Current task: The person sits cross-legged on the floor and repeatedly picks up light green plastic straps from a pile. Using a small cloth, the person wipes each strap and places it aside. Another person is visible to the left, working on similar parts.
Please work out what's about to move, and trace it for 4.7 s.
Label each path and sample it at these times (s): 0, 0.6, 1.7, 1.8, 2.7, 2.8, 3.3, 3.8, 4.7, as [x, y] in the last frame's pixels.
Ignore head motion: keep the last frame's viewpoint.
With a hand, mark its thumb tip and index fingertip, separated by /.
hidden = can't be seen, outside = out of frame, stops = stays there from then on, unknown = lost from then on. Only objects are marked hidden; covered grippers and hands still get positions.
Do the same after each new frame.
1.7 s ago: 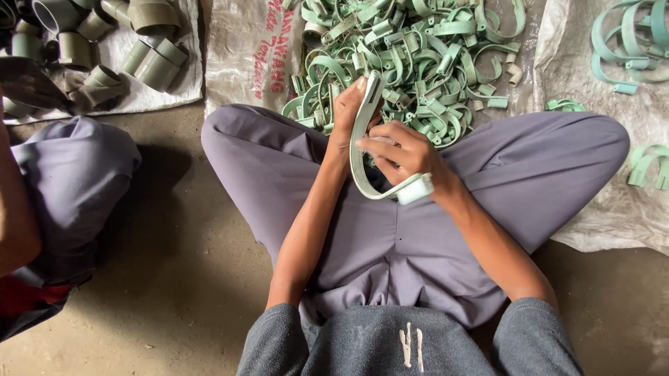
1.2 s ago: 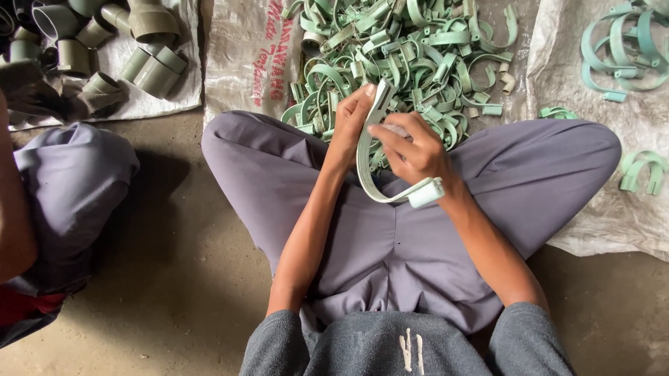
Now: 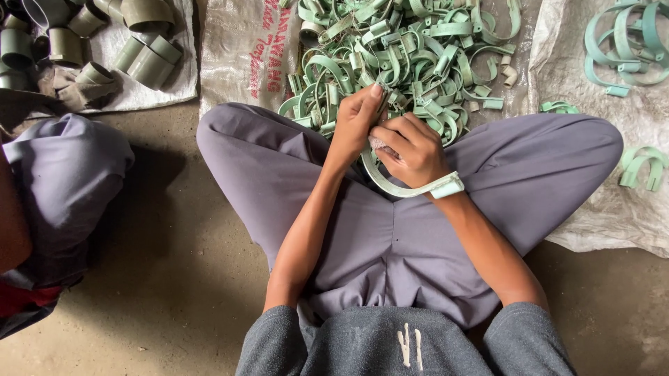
light green curved plastic strap: [371, 170] [358, 174] [359, 169] [358, 162] [363, 168] [365, 168] [362, 168] [358, 170] [358, 163]
small pinkish-grey cloth: [380, 145] [380, 158] [379, 162] [379, 157] [380, 161] [383, 161] [380, 161] [378, 163] [381, 168]
left hand: [380, 89]/[381, 117] [359, 85]/[371, 123] [354, 79]/[364, 114] [351, 79]/[365, 115] [369, 79]/[376, 111] [374, 79]/[381, 116] [369, 79]/[382, 121] [363, 80]/[375, 120] [373, 77]/[381, 117]
right hand: [371, 139]/[373, 131] [365, 159]/[358, 149] [360, 167]/[356, 156] [365, 155]/[362, 145] [369, 147]/[366, 151] [370, 151]/[365, 152] [368, 159]/[359, 154] [365, 171]/[355, 161] [370, 179]/[359, 169]

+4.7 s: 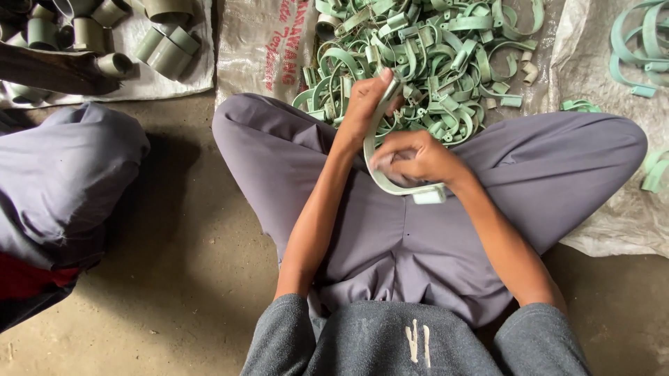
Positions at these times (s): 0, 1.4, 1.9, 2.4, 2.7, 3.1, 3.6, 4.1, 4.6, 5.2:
light green curved plastic strap: [370, 156] [366, 154] [369, 156] [368, 169] [366, 166] [370, 172] [398, 130] [469, 84] [474, 76] [471, 72]
small pinkish-grey cloth: [393, 162] [393, 160] [390, 145] [391, 156] [390, 165] [393, 167] [421, 140] [485, 98] [490, 91] [485, 89]
left hand: [389, 68]/[395, 109] [381, 64]/[391, 108] [395, 69]/[399, 108] [395, 82]/[397, 121] [392, 80]/[396, 118] [411, 104]/[391, 127] [408, 80]/[432, 70] [442, 116]/[466, 86] [439, 110]/[445, 81] [435, 109]/[440, 83]
right hand: [382, 172]/[371, 162] [380, 164]/[369, 156] [380, 148]/[371, 134] [377, 165]/[373, 152] [377, 171]/[370, 158] [376, 173]/[371, 165] [402, 135]/[398, 123] [481, 83]/[486, 76] [491, 71]/[497, 65] [479, 76]/[482, 63]

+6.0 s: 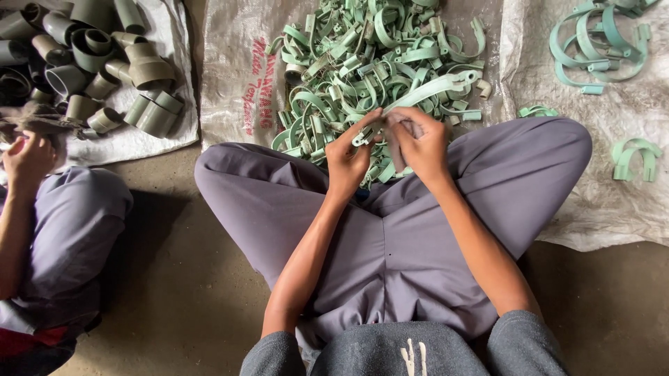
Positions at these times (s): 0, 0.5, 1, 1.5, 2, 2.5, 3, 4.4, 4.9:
light green curved plastic strap: [412, 98] [420, 102] [405, 118] [407, 119] [402, 97] [412, 86] [409, 85] [406, 90] [406, 91]
small pinkish-grey cloth: [401, 136] [397, 148] [381, 156] [390, 137] [380, 122] [391, 119] [390, 108] [415, 97] [387, 125]
left hand: [371, 133]/[377, 110] [377, 132]/[381, 111] [367, 147]/[366, 124] [369, 149]/[370, 125] [372, 121]/[363, 99] [384, 116]/[382, 90] [379, 115]/[375, 90] [373, 125]/[379, 109] [372, 119]/[369, 106]
right hand: [393, 119]/[389, 110] [385, 125]/[380, 121] [377, 132]/[364, 135] [388, 124]/[383, 117] [373, 111]/[372, 99] [392, 111]/[389, 98] [394, 106]/[389, 95] [414, 98]/[414, 85] [379, 109]/[378, 107]

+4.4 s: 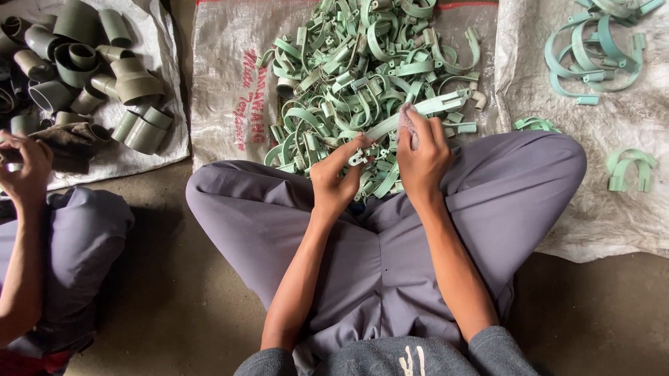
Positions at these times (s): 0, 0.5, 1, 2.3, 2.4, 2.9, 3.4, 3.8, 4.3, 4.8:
light green curved plastic strap: [398, 121] [398, 121] [396, 118] [397, 124] [393, 121] [399, 113] [399, 135] [403, 132] [396, 131] [379, 134]
small pinkish-grey cloth: [408, 124] [379, 153] [379, 158] [373, 173] [399, 134] [402, 141] [399, 173] [399, 168] [401, 163] [382, 152]
left hand: [365, 155]/[370, 142] [363, 148]/[360, 136] [362, 150]/[356, 139] [364, 147]/[360, 133] [358, 145]/[352, 130] [332, 130]/[336, 119] [345, 134]/[369, 146] [378, 161]/[370, 123] [376, 156]/[370, 135] [369, 156]/[368, 140]
right hand: [406, 125]/[406, 112] [371, 138]/[370, 135] [374, 145]/[370, 137] [375, 153]/[366, 143] [408, 134]/[397, 119] [410, 121]/[402, 113] [406, 144]/[397, 132] [407, 139]/[399, 133] [410, 130]/[406, 130] [390, 149]/[369, 145]

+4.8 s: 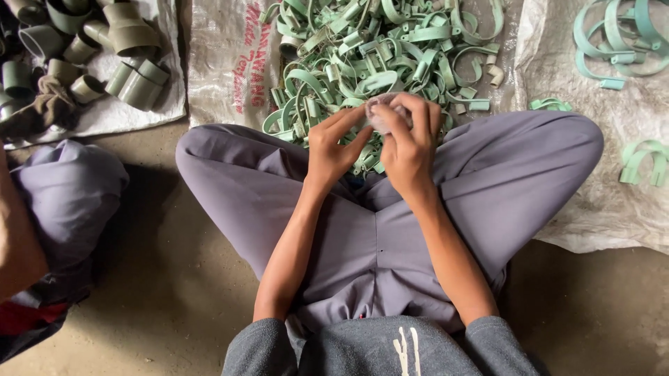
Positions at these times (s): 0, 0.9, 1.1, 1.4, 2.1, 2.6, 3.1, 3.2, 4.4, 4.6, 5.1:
light green curved plastic strap: [385, 98] [387, 88] [386, 92] [384, 91] [367, 95] [370, 92] [381, 93] [378, 91] [346, 59] [339, 53] [330, 47]
small pinkish-grey cloth: [386, 117] [386, 114] [383, 116] [374, 129] [358, 127] [360, 124] [383, 127] [380, 127] [432, 120] [438, 118] [407, 121]
left hand: [371, 123]/[371, 104] [374, 126]/[373, 105] [373, 125]/[373, 107] [367, 126]/[371, 108] [358, 126]/[357, 107] [358, 126]/[358, 104] [367, 126]/[364, 107] [366, 125]/[364, 106] [315, 100]/[319, 82] [304, 98]/[310, 80] [298, 93]/[308, 81]
right hand: [395, 115]/[372, 108] [395, 114]/[382, 102] [392, 115]/[379, 109] [379, 125]/[367, 118] [358, 131]/[350, 115] [351, 127]/[352, 115] [380, 119]/[376, 113] [378, 116]/[375, 114] [446, 95]/[429, 91] [453, 95]/[441, 86] [413, 109]/[414, 101]

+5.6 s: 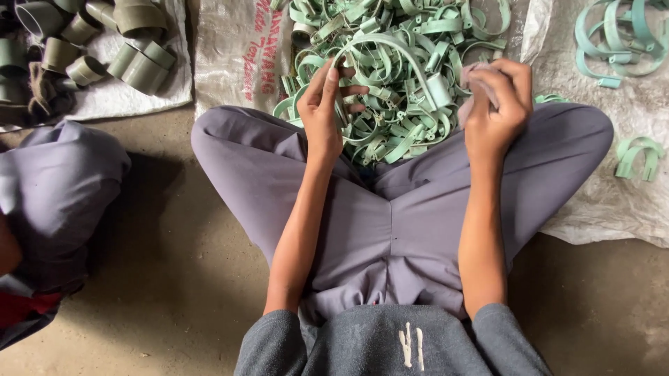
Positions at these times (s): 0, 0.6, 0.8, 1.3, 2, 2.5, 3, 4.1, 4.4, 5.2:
light green curved plastic strap: [370, 38] [364, 31] [365, 39] [391, 68] [388, 50] [388, 59] [344, 89] [346, 72] [350, 79] [429, 97]
small pinkish-grey cloth: [476, 88] [378, 125] [373, 126] [393, 113] [386, 128] [384, 125] [391, 136] [452, 87] [450, 107] [516, 136]
left hand: [334, 75]/[337, 58] [334, 76]/[348, 64] [337, 77]/[355, 67] [366, 91]/[381, 83] [359, 87]/[373, 73] [358, 92]/[371, 79] [329, 79]/[346, 60] [394, 105]/[384, 119] [386, 116]/[386, 101] [442, 159]/[449, 125]
right hand: [478, 73]/[469, 75] [366, 123]/[364, 121] [364, 122]/[362, 126] [386, 102]/[380, 109] [374, 115]/[376, 122] [378, 106]/[371, 122] [379, 119]/[379, 116] [451, 75]/[444, 83] [447, 88]/[444, 94] [515, 89]/[511, 108]

